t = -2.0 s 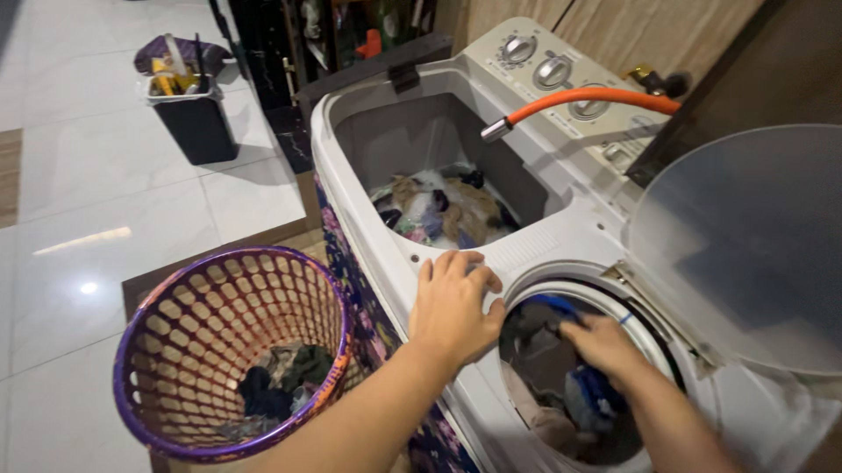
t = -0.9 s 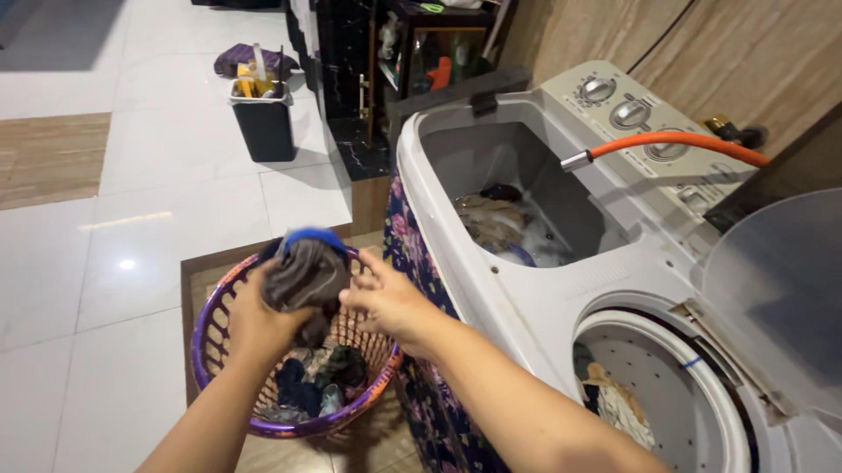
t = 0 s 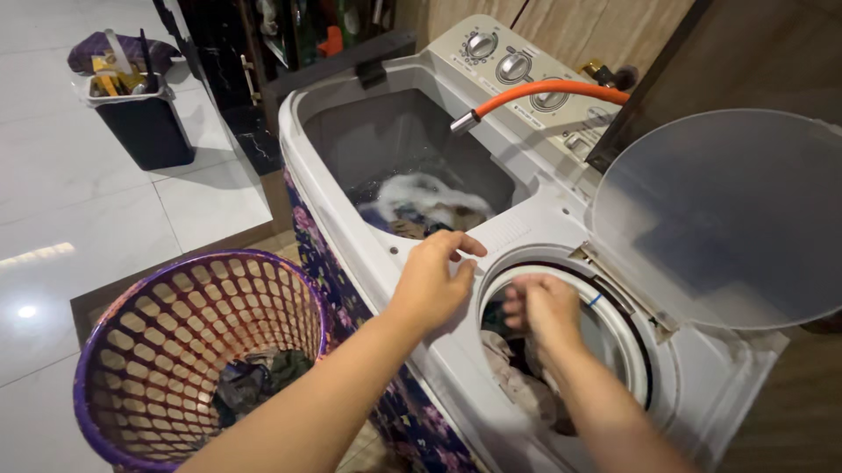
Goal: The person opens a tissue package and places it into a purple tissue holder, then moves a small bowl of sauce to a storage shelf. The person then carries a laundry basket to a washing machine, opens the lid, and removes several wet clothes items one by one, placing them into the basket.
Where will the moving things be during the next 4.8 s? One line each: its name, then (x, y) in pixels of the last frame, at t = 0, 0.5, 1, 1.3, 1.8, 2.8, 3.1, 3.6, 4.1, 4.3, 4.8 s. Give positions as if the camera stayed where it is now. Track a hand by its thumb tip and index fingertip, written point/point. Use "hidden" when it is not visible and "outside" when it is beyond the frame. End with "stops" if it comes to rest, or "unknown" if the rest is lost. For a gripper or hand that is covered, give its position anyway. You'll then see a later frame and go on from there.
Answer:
dark green and tan clothes bundle: (495, 319) (495, 319) (496, 318) (534, 334) (615, 283) (235, 357) (275, 387) stops
light gray and blue garment: hidden hidden hidden hidden hidden hidden hidden hidden (522, 388) (527, 348) (560, 267)
left hand: (470, 264)/(477, 252) (465, 260)/(472, 255) (465, 263)/(470, 256) (488, 270)/(477, 259) (482, 212)/(524, 216) (213, 305)/(186, 303) (321, 258)/(308, 242) (471, 289)/(484, 274) (464, 303)/(479, 292) (496, 312)/(489, 284) (542, 326)/(531, 301)
right hand: (523, 282)/(513, 283) (481, 321)/(489, 328) (492, 347)/(493, 333) (539, 342)/(522, 328) (608, 238)/(565, 224) (290, 281)/(291, 281) (369, 256)/(362, 258) (484, 340)/(475, 329) (496, 379)/(487, 366) (527, 332)/(518, 315) (626, 191)/(610, 176)

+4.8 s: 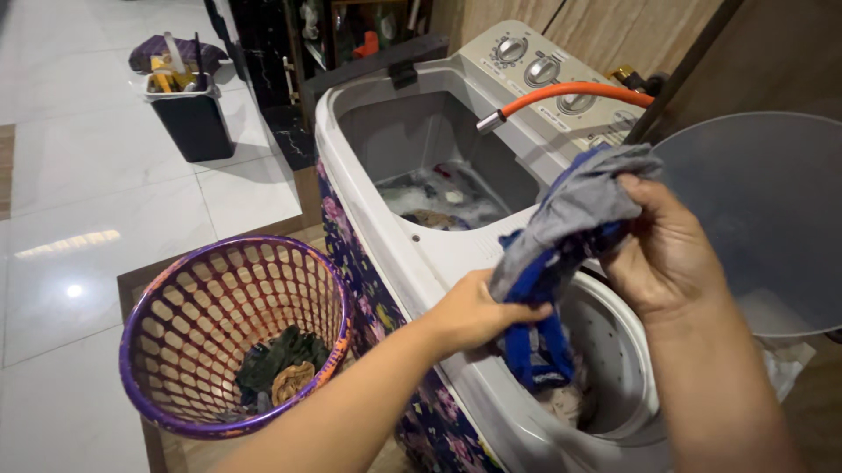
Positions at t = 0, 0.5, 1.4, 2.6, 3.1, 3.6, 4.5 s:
light gray and blue garment: (559, 256) (345, 266) (277, 361) stops
white and cream clothes bundle: (533, 329) (533, 329) (533, 329) (526, 335) (547, 332) (617, 240) (359, 230)
left hand: (540, 314)/(533, 292) (297, 258)/(311, 227) (296, 269)/(282, 253) (475, 267)/(481, 260) (493, 275)/(488, 265) (544, 347)/(533, 253) (293, 229)/(312, 199)
right hand: (626, 185)/(612, 170) (394, 228)/(392, 205) (329, 276)/(322, 268) (519, 353)/(548, 329) (554, 324)/(553, 321) (681, 201)/(635, 176) (436, 265)/(397, 275)

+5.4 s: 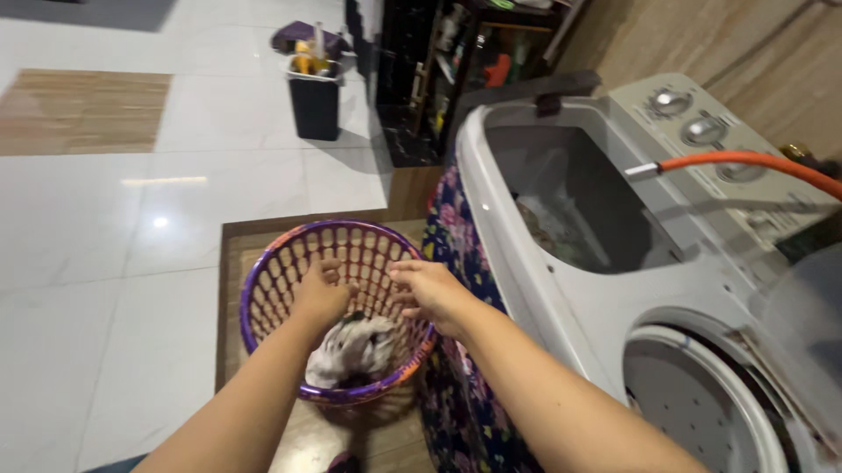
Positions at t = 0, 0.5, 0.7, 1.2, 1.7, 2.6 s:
pale pink garment: (666, 450) (666, 450) (666, 450) (604, 412) (691, 377) (645, 275)
left hand: (357, 289)/(337, 264) (539, 291)/(548, 274) (584, 326)/(598, 314) (590, 332)/(593, 322) (633, 407)/(606, 321) (527, 178)/(585, 182)
right hand: (394, 275)/(389, 272) (600, 286)/(585, 287) (617, 336)/(607, 341) outside/(571, 450) (680, 362)/(658, 356) (572, 358)/(580, 307)

